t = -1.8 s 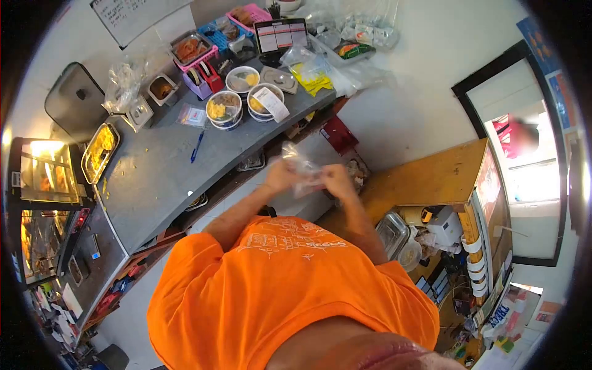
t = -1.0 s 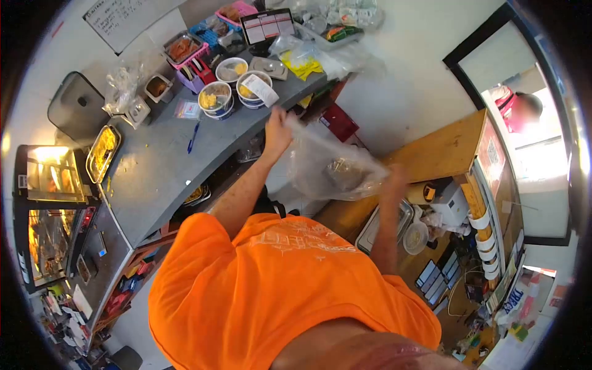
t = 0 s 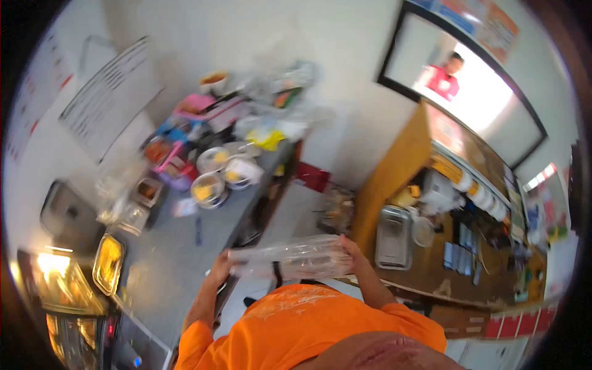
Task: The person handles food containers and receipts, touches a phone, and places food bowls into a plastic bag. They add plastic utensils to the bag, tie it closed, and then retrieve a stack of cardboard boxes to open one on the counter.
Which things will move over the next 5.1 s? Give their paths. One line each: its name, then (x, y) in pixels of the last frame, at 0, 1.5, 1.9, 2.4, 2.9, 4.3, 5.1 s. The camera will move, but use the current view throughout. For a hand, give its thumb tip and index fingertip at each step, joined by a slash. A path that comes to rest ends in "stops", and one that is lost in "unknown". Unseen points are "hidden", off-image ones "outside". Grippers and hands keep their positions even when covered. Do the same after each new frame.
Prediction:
clear plastic bag: (290, 258) (181, 282) (166, 275) (164, 287) stops
stack of two lidded food bowls: (209, 191) (209, 191) (209, 191) (211, 196) (151, 260) (164, 261) (164, 261)
lidded food bowl with receipt: (240, 172) (240, 172) (229, 169) (237, 169) (237, 169) (238, 170) (239, 201)
left hand: (240, 263)/(239, 256) (177, 305)/(161, 289) (161, 254)/(159, 249) (203, 191)/(205, 198) (144, 260)/(151, 261) (193, 262)/(195, 257) (230, 187)/(232, 187)
right hand: (339, 239)/(331, 245) (179, 272)/(160, 264) (206, 179)/(212, 177) (218, 188)/(219, 195) (149, 252)/(154, 247) (217, 172)/(229, 161) (246, 178)/(250, 173)

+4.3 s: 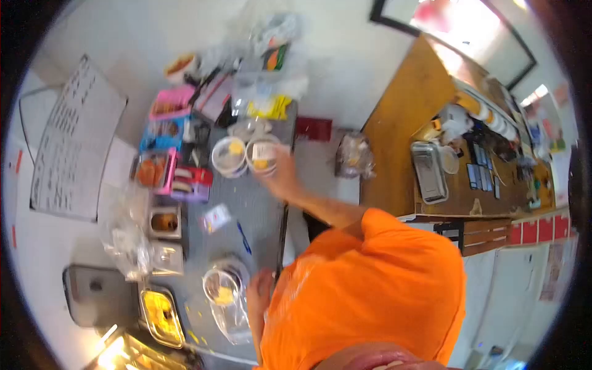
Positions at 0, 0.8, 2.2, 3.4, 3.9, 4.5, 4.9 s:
lidded food bowl with receipt: (265, 154) (271, 185) (233, 294) (226, 280) (228, 278) (211, 256) (217, 265)
single lidded food bowl: (262, 171) hidden hidden hidden hidden (222, 283) (233, 287)
left hand: (268, 278)/(266, 271) (265, 177)/(264, 175) (224, 317)/(223, 305) (216, 298)/(217, 286) (210, 306)/(210, 288) (205, 304)/(198, 296) (210, 309)/(204, 304)
right hand: (258, 169)/(268, 150) (284, 161)/(279, 152) (242, 306)/(230, 278) (234, 286)/(222, 258) (234, 281)/(223, 255) (200, 279)/(206, 283) (206, 284)/(208, 281)

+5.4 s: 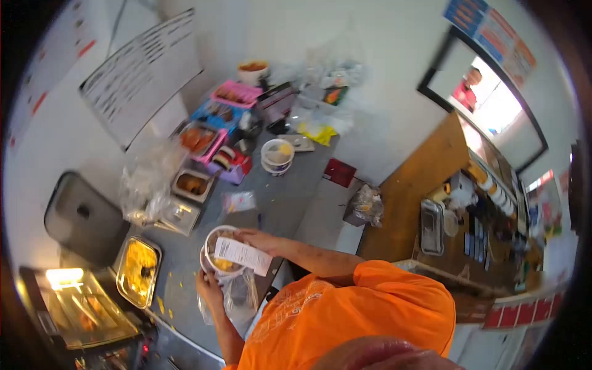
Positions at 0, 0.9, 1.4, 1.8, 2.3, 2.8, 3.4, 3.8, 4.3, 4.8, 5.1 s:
clear plastic bag: (233, 294) (233, 294) (233, 294) (233, 294) (233, 294) (233, 294) (233, 294) (229, 300) (240, 289) (229, 278) (228, 281)
stack of two lidded food bowls: (278, 155) (278, 155) (274, 163) (276, 164) (282, 163) (267, 290) (234, 298) hidden hidden hidden hidden
lidded food bowl with receipt: (227, 250) (287, 198) (268, 152) (268, 155) (277, 159) (256, 281) (222, 289) (216, 297) stops
single lidded food bowl: (211, 265) (221, 259) stops
left hand: (209, 272)/(207, 268) (272, 168)/(263, 165) (252, 158)/(251, 163) (257, 154)/(255, 159) (261, 156)/(269, 156) (229, 301)/(241, 283) (193, 300)/(209, 289) (218, 320)/(222, 318) (235, 323)/(230, 321) (200, 324)/(203, 322) (222, 335)/(220, 336)
right hand: (235, 232)/(227, 234) (295, 186)/(292, 189) (281, 134)/(279, 139) (285, 128)/(286, 133) (297, 132)/(287, 139) (254, 270)/(251, 280) (222, 286)/(223, 285) (232, 320)/(224, 316) (233, 239)/(237, 244) (212, 224)/(216, 227) (230, 226)/(235, 230)

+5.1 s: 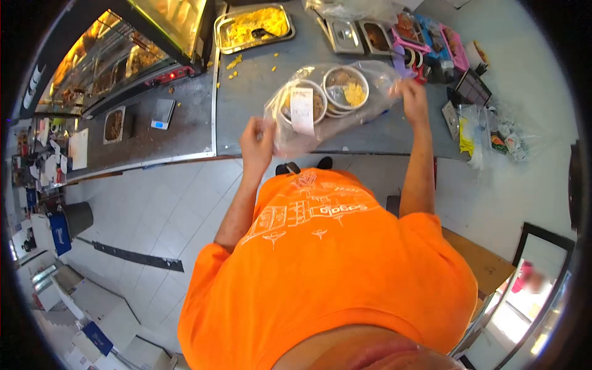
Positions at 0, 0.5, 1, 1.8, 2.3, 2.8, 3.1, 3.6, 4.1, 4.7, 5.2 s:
clear plastic bag: (326, 106) (326, 98) (309, 127) (320, 113) stops
left hand: (275, 124)/(269, 123) (250, 87)/(253, 79) (256, 151)/(259, 141) (284, 166)/(285, 152) (301, 162)/(301, 159) (310, 158)/(304, 146) (289, 143)/(282, 127) (476, 133)/(473, 125) (458, 136)/(448, 124) (427, 130)/(416, 126) (437, 135)/(427, 132)
right hand: (399, 84)/(394, 91) (406, 55)/(411, 50) (306, 145)/(307, 134) (316, 157)/(313, 150) (320, 156)/(315, 149) (321, 157)/(317, 146) (380, 134)/(388, 101) (508, 126)/(508, 121) (497, 99)/(496, 99) (497, 89)/(494, 94) (480, 101)/(481, 97)

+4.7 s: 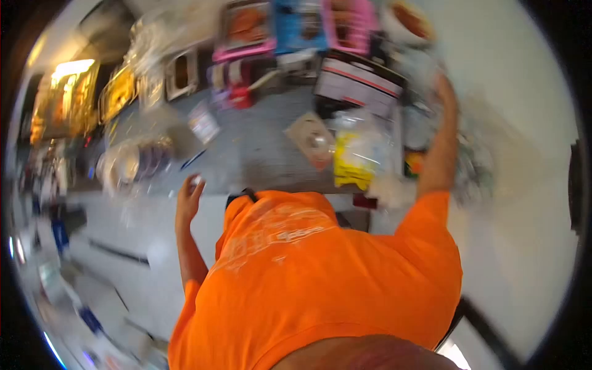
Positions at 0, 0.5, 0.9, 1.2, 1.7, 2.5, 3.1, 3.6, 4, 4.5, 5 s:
clear plastic bag: (137, 162) (137, 162) (137, 162) (137, 162) (137, 162) (137, 162) (137, 162) (137, 162) (137, 162) (143, 173) (118, 167)
wrapped black plastic utensil packs: hidden hidden hidden (449, 99) (316, 153) (102, 207) (95, 202) (93, 198) (95, 190) (135, 198) hidden
left hand: (203, 183)/(199, 176) (236, 181)/(233, 175) (235, 189)/(233, 184) (236, 180)/(234, 172) (311, 176)/(319, 173) (102, 215)/(104, 204) (96, 209)/(100, 196) (93, 206)/(99, 193) (102, 203)/(97, 191) (111, 213)/(113, 210) (71, 198)/(67, 189)
right hand: (432, 70)/(433, 80) (415, 95)/(419, 89) (415, 96)/(421, 92) (460, 88)/(466, 90) (339, 117)/(336, 95) (99, 200)/(97, 188) (92, 196)/(88, 187) (91, 191)/(88, 176) (91, 198)/(92, 183) (141, 210)/(132, 193) (102, 147)/(93, 129)

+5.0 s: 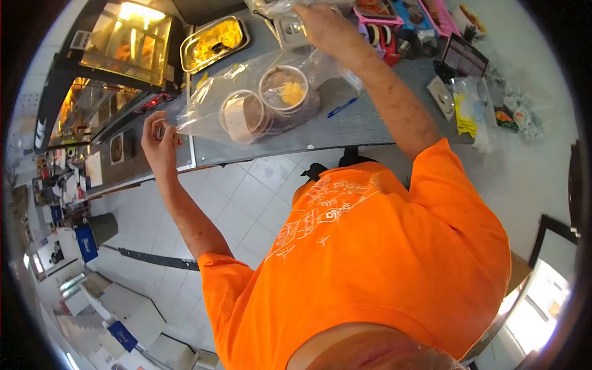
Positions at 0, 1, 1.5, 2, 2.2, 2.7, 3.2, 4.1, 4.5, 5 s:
clear plastic bag: (259, 97) (277, 98) (278, 107) (264, 96) (260, 69) (272, 36) (266, 117) (263, 113) (268, 113) (271, 111)
lidded food bowl with receipt: (242, 115) (242, 115) (242, 115) (247, 108) (261, 91) outside (311, 16) (285, 116) stops
single lidded food bowl: (283, 88) (283, 88) (283, 88) (284, 64) (317, 29) (292, 29) (273, 55) (257, 79) stops
left hand: (169, 128)/(164, 111) (253, 112)/(249, 92) (273, 113)/(271, 98) (257, 54)/(270, 46) outside unknown
right hand: (308, 36)/(301, 12) (264, 117)/(245, 80) (238, 87)/(241, 84) (300, 126)/(306, 97) (324, 115)/(322, 105) (336, 96)/(326, 85) (399, 38)/(399, 39) (281, 64)/(283, 63) (415, 43)/(414, 44) (285, 76)/(285, 78)

